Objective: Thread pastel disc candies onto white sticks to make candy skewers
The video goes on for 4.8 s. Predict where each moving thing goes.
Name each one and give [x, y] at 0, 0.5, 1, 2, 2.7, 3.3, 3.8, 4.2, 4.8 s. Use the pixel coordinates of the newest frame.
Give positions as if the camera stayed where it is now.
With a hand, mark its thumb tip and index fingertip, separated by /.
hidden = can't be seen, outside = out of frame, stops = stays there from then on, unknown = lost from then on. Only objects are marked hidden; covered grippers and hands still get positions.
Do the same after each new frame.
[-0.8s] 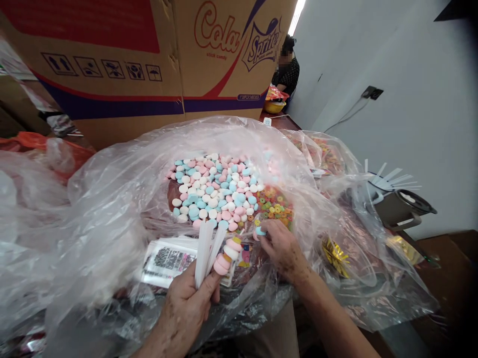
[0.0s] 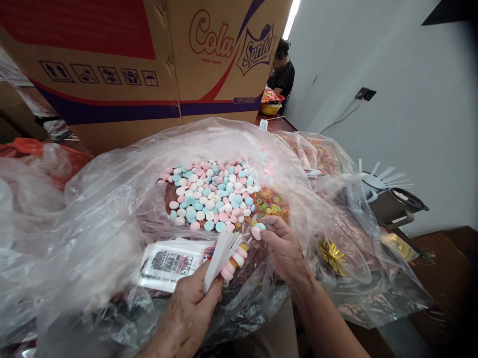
bundle of white sticks: [219, 259] [223, 254] [220, 250] [219, 243] [220, 238] [209, 244] [205, 244] stops
pastel candy skewer: [234, 263] [236, 259] [235, 253] [393, 224] [353, 229] stops
blue disc candy: [261, 227] [257, 228] [248, 238] [380, 210] [343, 217] stops
pink disc candy: [256, 234] [253, 235] [245, 241] hidden hidden hidden hidden hidden hidden
white disc candy: hidden hidden hidden hidden hidden hidden [259, 212] [249, 221] [249, 216]
left hand: [221, 275]/[221, 299] [223, 271]/[223, 295] [224, 266]/[223, 283] [242, 256]/[236, 274] [240, 238]/[238, 237] [229, 257]/[233, 277] [227, 258]/[226, 264] [225, 258]/[223, 265] [227, 260]/[222, 277]
right hand: [258, 229]/[261, 225] [254, 233]/[254, 224] [251, 243]/[240, 230] [375, 216]/[368, 206] [228, 302]/[241, 257] [251, 217]/[244, 213] [260, 213]/[253, 213] [254, 230]/[247, 231] [253, 212]/[250, 217]

